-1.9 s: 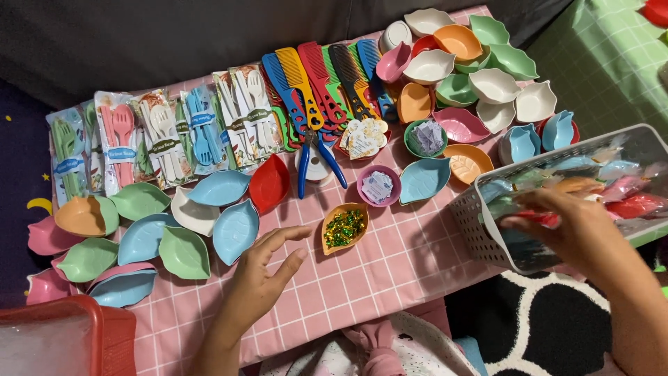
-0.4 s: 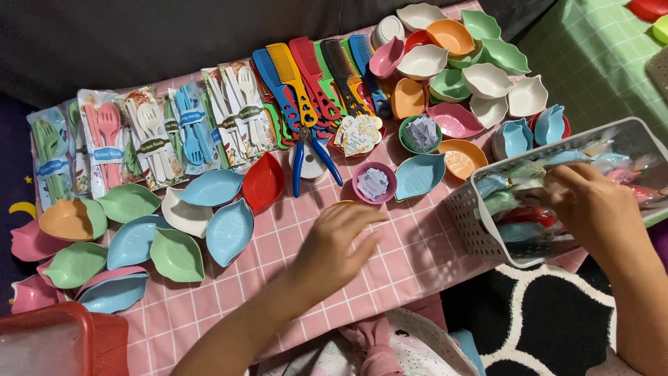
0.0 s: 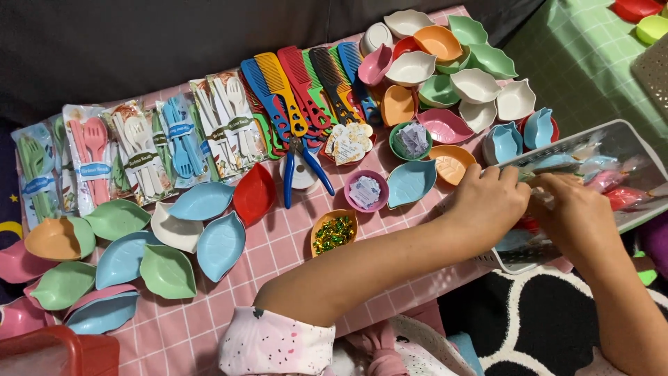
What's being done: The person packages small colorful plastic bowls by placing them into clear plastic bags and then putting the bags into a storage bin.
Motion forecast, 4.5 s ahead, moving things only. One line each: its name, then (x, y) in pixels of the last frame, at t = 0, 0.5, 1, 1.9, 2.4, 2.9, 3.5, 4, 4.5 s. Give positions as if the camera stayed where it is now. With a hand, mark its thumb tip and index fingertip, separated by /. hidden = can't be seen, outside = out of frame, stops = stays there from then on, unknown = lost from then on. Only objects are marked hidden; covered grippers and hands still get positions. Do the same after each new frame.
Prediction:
bagged blue bowl: (514, 241) (514, 241) (525, 230) (541, 220) (526, 214) (504, 202) (481, 190) stops
bagged red bowl: (527, 223) (527, 223) (527, 223) (527, 223) (527, 223) (527, 223) (549, 226) (551, 197) (552, 207)
left hand: (507, 192)/(510, 196) (506, 193)/(502, 206) (509, 190)/(508, 195) (483, 193)/(502, 200) (481, 189)/(507, 191) (502, 224)/(521, 201) (517, 243)/(525, 244) (495, 223)/(509, 229) (514, 226)/(513, 226)
right hand: (538, 201)/(534, 190) (535, 219)/(532, 188) (537, 206)/(543, 168) (584, 239)/(587, 231) (554, 229)/(555, 220) (547, 230)/(546, 194) (527, 210)/(548, 214) (573, 207)/(565, 197) (574, 216)/(570, 211)

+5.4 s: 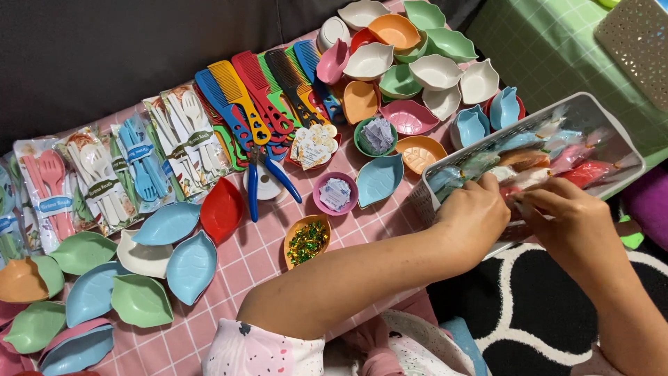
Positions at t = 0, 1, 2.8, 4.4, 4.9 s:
clear plastic bag: hidden hidden hidden outside (255, 337)
bagged red bowl: (511, 192) (500, 187) (491, 197) stops
left hand: (484, 203)/(481, 204) (471, 216)/(475, 211) (246, 356)/(238, 330) outside (224, 310)/(229, 310)
right hand: (523, 204)/(520, 202) (517, 196)/(513, 187) unknown

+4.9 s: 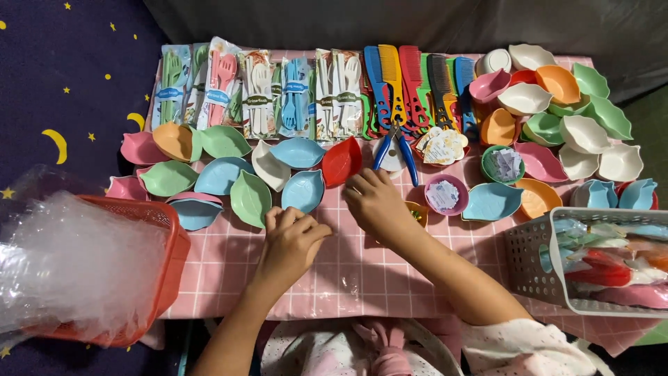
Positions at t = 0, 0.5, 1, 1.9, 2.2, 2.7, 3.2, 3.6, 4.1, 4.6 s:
red leaf-shaped bowl: (341, 162) (341, 141) (384, 99) (384, 146) (372, 163) (377, 146) (371, 157) (363, 178) (357, 198) (364, 194)
clear plastic bag: (339, 266) (334, 256) (350, 227) (346, 233) (346, 233) (343, 227) (342, 225) (339, 226) (344, 210) (357, 200)
left hand: (324, 232)/(328, 234) (333, 211)/(333, 211) (354, 180)/(351, 183) (352, 189)/(351, 192) (349, 187)/(349, 189) (349, 184)/(347, 185) (348, 181)/(346, 181) (351, 177)/(350, 176) (347, 169)/(350, 148) (347, 164)/(376, 180)
right hand: (347, 193)/(350, 196) (347, 165)/(344, 158) (399, 124)/(403, 113) (407, 127)/(397, 112) (389, 137)/(378, 130) (401, 129)/(393, 118) (391, 135)/(384, 125) (377, 149)/(371, 147) (365, 170)/(360, 165) (389, 152)/(383, 149)

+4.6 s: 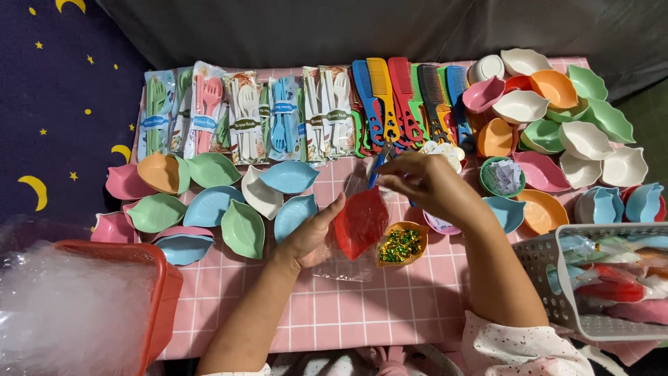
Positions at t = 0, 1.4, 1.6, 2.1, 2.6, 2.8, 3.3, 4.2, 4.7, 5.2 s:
red leaf-shaped bowl: (360, 222) (353, 216) (354, 217) (357, 223) (357, 226) (354, 221) (344, 222) (342, 213) (344, 221) (353, 238)
clear plastic bag: (353, 232) (348, 227) (348, 227) (352, 227) (351, 227) (349, 223) (342, 222) (341, 209) (343, 215) (352, 227)
small white paper label: hidden (507, 166) (490, 166) (377, 181) (364, 212) (354, 219) (345, 222) (344, 213) (343, 223) (347, 237)
left hand: (339, 193)/(371, 207) (335, 189)/(360, 196) (338, 189)/(362, 198) (342, 194)/(366, 211) (345, 195)/(364, 209) (340, 189)/(366, 201) (336, 190)/(350, 189) (329, 188)/(338, 181) (325, 183)/(346, 180) (350, 206)/(365, 216)
right hand: (382, 182)/(376, 177) (507, 176)/(510, 174) (498, 172)/(504, 160) (394, 175)/(378, 169) (372, 197)/(364, 195) (362, 182)/(361, 181) (347, 185)/(344, 183) (367, 181)/(356, 148) (371, 180)/(365, 163) (362, 198)/(350, 190)

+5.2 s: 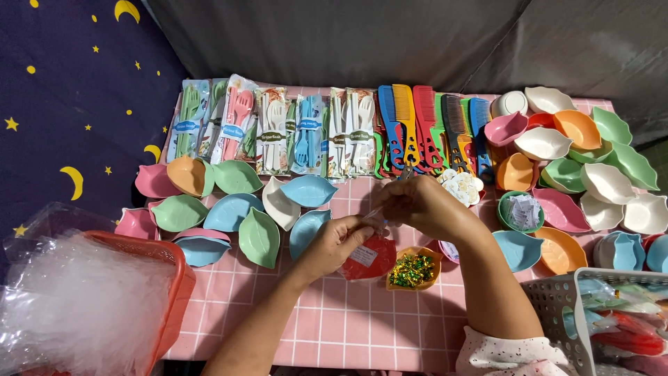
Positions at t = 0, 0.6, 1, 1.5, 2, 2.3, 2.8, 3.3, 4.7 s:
red leaf-shaped bowl: (368, 257) (368, 259) (363, 249) (366, 258) (366, 253) (366, 258) (361, 260) (359, 241) (357, 252)
clear plastic bag: (368, 245) (366, 248) (364, 240) (364, 248) (365, 245) (367, 250) (362, 252) (361, 234) (358, 243)
small white paper label: (363, 255) (362, 258) (357, 247) (360, 257) (357, 255) (359, 262) (353, 268) (355, 246) (355, 257)
left hand: (369, 225)/(382, 236) (362, 219)/(371, 224) (366, 223)/(366, 221) (361, 225)/(360, 229) (364, 225)/(368, 226) (375, 229)/(372, 218) (365, 222)/(369, 221) (352, 213)/(355, 210) (356, 222)/(356, 213)
right hand: (381, 218)/(371, 210) (375, 211)/(363, 218) (383, 216)/(370, 214) (372, 228)/(360, 222) (377, 223)/(372, 224) (375, 219)/(370, 218) (372, 216)/(363, 213) (369, 214)/(363, 216) (366, 212)/(355, 205)

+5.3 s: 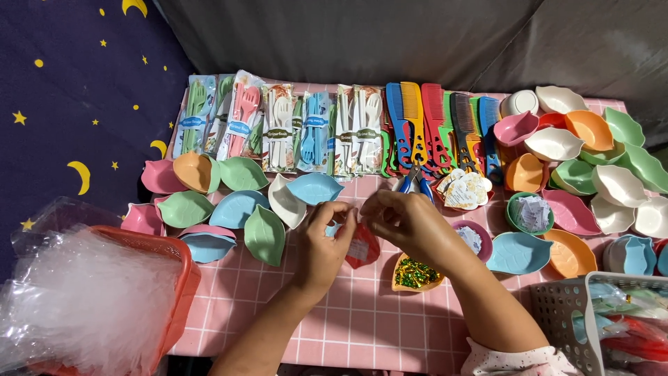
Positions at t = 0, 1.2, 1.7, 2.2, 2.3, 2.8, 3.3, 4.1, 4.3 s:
red leaf-shaped bowl: (361, 245) (361, 246) (369, 233) (384, 213) (385, 213) (393, 213) (391, 217) (407, 207) (410, 198)
clear plastic bag: (361, 239) (362, 240) (370, 227) (385, 207) (386, 206) (393, 206) (393, 210) (408, 201) (410, 193)
small white paper label: (358, 250) (362, 254) hidden hidden hidden (387, 226) (386, 226) hidden hidden
left hand: (353, 212)/(352, 213) (367, 221)/(364, 210) (373, 210)/(378, 203) (393, 173)/(392, 167) (394, 171)/(393, 165) (392, 182)/(397, 169) (396, 179)/(398, 174) (406, 187)/(408, 183) (401, 187)/(410, 176)
right hand: (362, 227)/(366, 221) (374, 210)/(360, 204) (392, 208)/(380, 184) (400, 186)/(395, 176) (399, 184)/(395, 174) (406, 178)/(398, 171) (410, 186)/(400, 172) (410, 185)/(412, 179) (415, 176)/(411, 173)

